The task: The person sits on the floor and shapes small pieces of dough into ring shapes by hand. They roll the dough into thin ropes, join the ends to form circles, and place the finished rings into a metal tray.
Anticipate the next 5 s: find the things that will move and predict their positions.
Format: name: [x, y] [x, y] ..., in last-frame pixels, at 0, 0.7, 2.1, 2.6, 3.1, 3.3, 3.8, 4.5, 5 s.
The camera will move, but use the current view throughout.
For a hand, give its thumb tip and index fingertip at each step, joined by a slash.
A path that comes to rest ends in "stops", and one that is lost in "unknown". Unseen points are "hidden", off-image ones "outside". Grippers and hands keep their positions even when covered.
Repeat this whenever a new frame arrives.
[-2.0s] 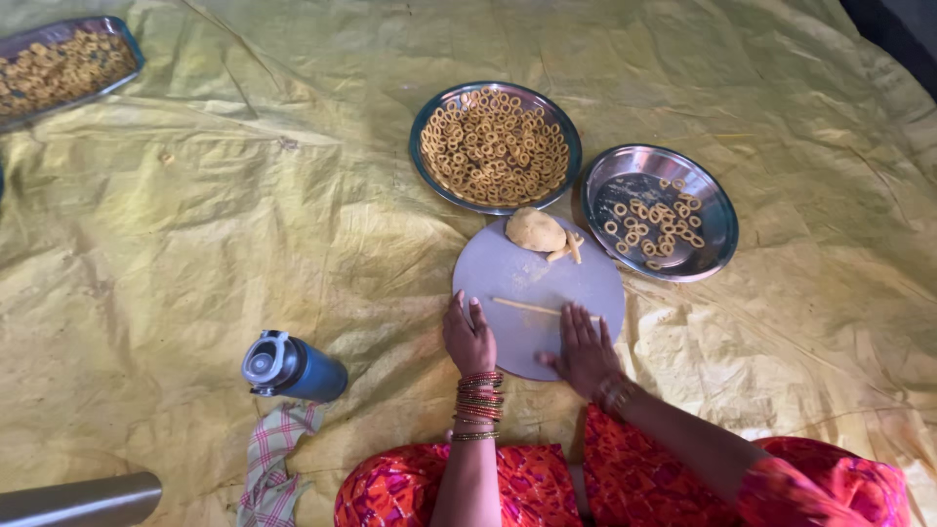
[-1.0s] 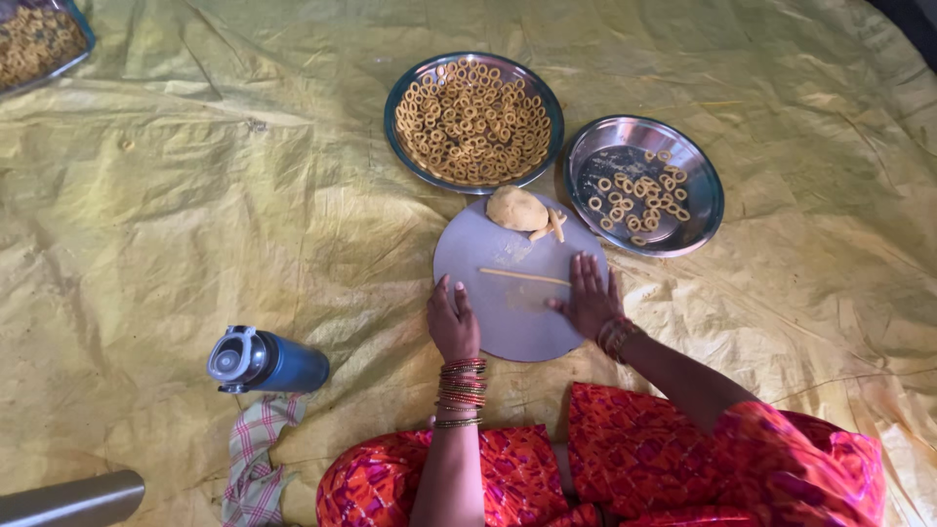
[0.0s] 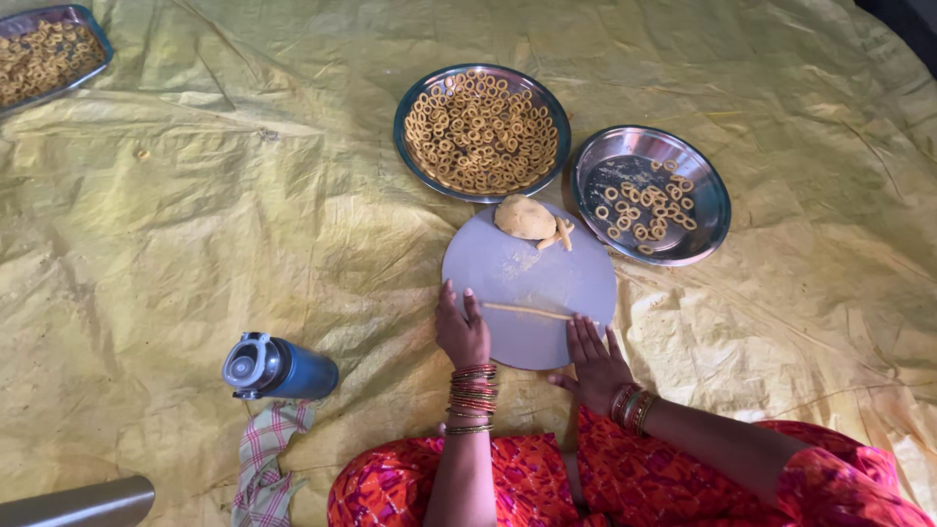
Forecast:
thin dough rope: [536, 312] [539, 292] [535, 281] [511, 301] [533, 316] [544, 305] [531, 315] [527, 319] [522, 321]
left hand: [467, 292]/[447, 281] [475, 291]/[454, 282] [457, 293]/[438, 285] [457, 293]/[439, 285] [442, 296]/[421, 288] [438, 297]/[403, 295] [420, 300]/[385, 307] [425, 299]/[396, 300] [427, 300]/[404, 297]
right hand: [548, 367]/[573, 313] [532, 330]/[566, 285] [514, 301]/[553, 264] [498, 342]/[521, 290] [502, 368]/[520, 316] [490, 328]/[510, 278] [489, 364]/[497, 313] [460, 349]/[463, 304] [446, 372]/[451, 317]

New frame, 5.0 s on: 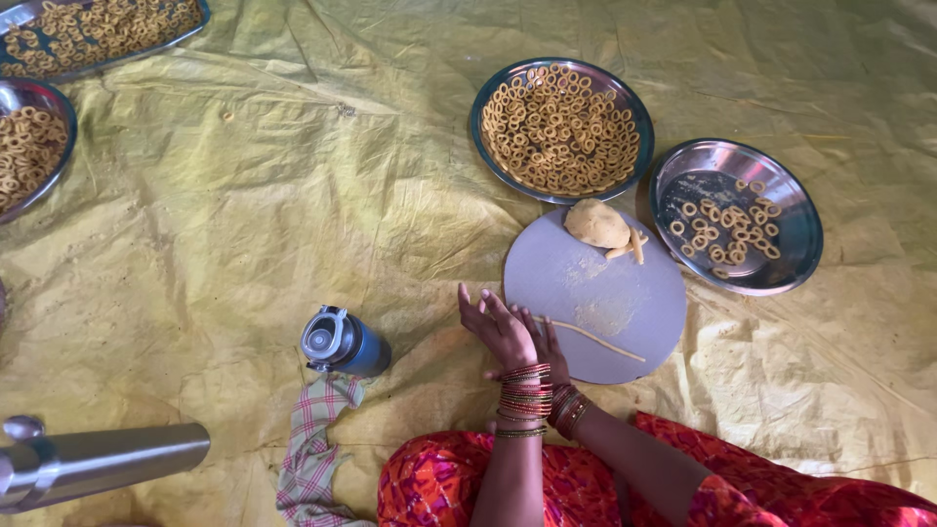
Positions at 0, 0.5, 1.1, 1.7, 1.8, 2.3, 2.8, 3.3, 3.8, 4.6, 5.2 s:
thin dough rope: [577, 329] [585, 307] [579, 313] [585, 314] [582, 316] [583, 317] [584, 298] [591, 298] [589, 307] [590, 293] [605, 295]
left hand: [486, 295]/[461, 287] [483, 296]/[460, 287] [484, 296]/[462, 287] [484, 296]/[463, 288] [483, 296]/[464, 288] [476, 303]/[463, 289] [467, 308]/[457, 290] [471, 306]/[461, 289] stops
right hand: [491, 368]/[505, 315] [524, 323]/[540, 277] [515, 330]/[530, 287] [522, 340]/[542, 292] [524, 346]/[540, 299] [518, 357]/[544, 305] [500, 302]/[529, 261] [512, 295]/[543, 257] [516, 310]/[538, 267] [513, 307]/[538, 263] [528, 286]/[558, 249]

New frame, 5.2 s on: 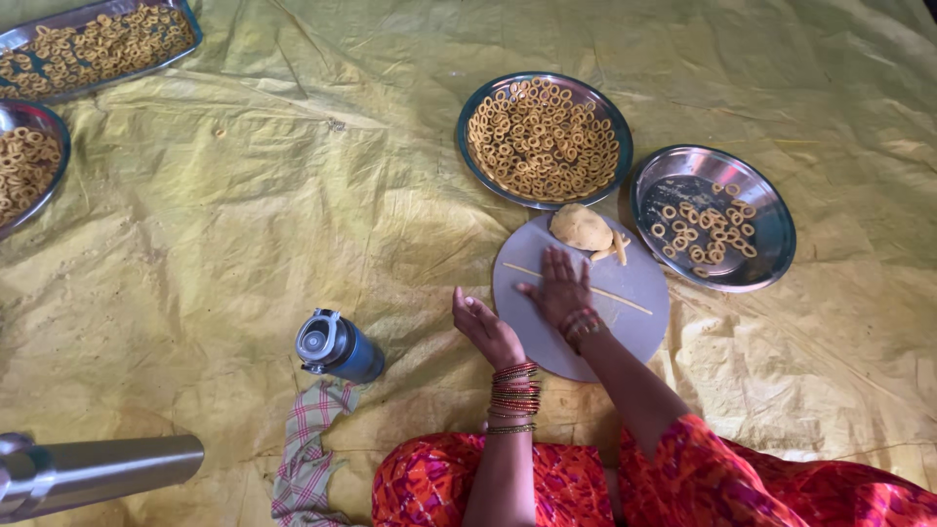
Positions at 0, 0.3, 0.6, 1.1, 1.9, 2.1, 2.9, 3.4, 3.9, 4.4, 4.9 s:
thin dough rope: [593, 290] [578, 311] [586, 290] [579, 296] [572, 291] [572, 316] [574, 308] [574, 324] [580, 298] [579, 286] [583, 287]
left hand: [469, 300]/[459, 289] [472, 298]/[461, 287] [471, 298]/[460, 287] [474, 298]/[462, 287] [475, 293]/[465, 285] [478, 294]/[468, 285] [485, 295]/[476, 287] [489, 294]/[480, 287] [485, 294]/[481, 287] [488, 295]/[481, 287] [496, 296]/[489, 289]
right hand: [518, 284]/[546, 247] [528, 348]/[552, 301] [530, 304]/[566, 262] [543, 318]/[577, 277] [547, 313]/[584, 275] [554, 370]/[583, 321] [563, 347]/[594, 303] [575, 390]/[599, 336] [583, 332]/[618, 289] [601, 308]/[638, 271] [605, 313]/[643, 278]

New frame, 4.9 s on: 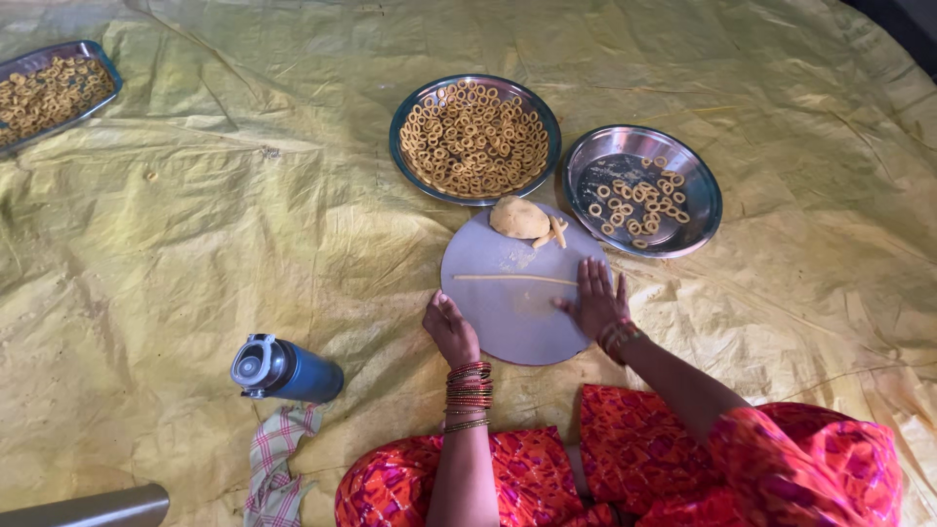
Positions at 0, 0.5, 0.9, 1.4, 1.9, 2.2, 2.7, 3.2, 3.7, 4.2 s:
thin dough rope: [530, 278] [531, 298] [533, 282] [545, 298] [533, 303] [521, 300] [512, 295] [511, 291] [515, 303] [514, 304]
left hand: [444, 298]/[439, 293] [448, 298]/[443, 292] [446, 296]/[445, 291] [474, 310]/[466, 287] [453, 303]/[453, 302] [437, 296]/[430, 294] stops
right hand: [553, 300]/[584, 261] [551, 346]/[576, 297] [548, 324]/[576, 279] [604, 305]/[618, 277] [608, 306]/[617, 293] [581, 315]/[593, 281] [533, 320]/[557, 271] [530, 310]/[554, 263] [532, 345]/[544, 295] [523, 352]/[544, 301]

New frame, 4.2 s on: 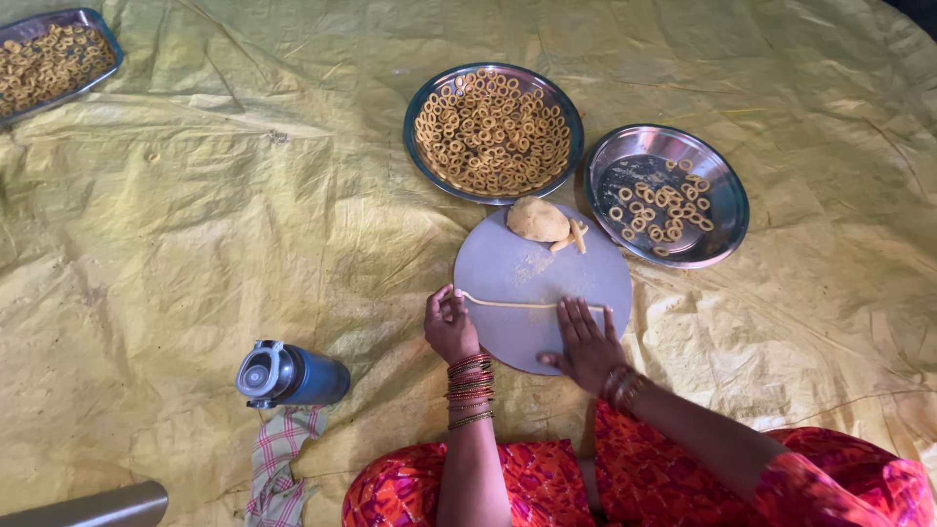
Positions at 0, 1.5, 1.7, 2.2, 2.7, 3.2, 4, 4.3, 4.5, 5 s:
right hand: [542, 356]/[565, 304] [583, 356]/[603, 304] [571, 318]/[597, 269] [576, 320]/[602, 272] [592, 377]/[607, 319] [571, 363]/[589, 309] [593, 312]/[622, 265] [582, 365]/[602, 313] [578, 328]/[605, 282] [578, 338]/[603, 290]

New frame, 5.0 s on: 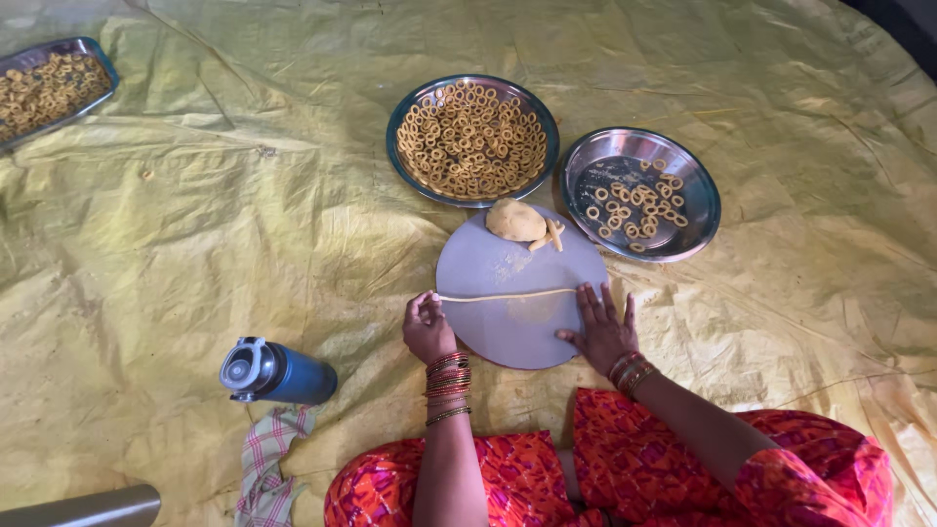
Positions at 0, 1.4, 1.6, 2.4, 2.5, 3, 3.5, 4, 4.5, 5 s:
thin dough rope: [520, 294] [578, 314] [573, 310] [560, 301] [557, 301] [558, 300] [559, 298] [555, 298] [549, 296] [543, 297]
left hand: [434, 296]/[430, 294] [563, 335]/[556, 319] [547, 347]/[539, 329] [493, 311]/[485, 301] [496, 313]/[488, 305] [502, 320]/[493, 311] [505, 330]/[498, 316] [502, 337]/[495, 324] [495, 331]/[486, 322] [506, 329]/[494, 307]
right hand: [558, 332]/[581, 285] [544, 342]/[542, 317] [551, 326]/[543, 314] [529, 332]/[521, 321] [525, 333]/[518, 323] [522, 336]/[512, 321] [525, 334]/[518, 320] [526, 318]/[521, 308] [537, 316]/[522, 298] [520, 321]/[507, 321]

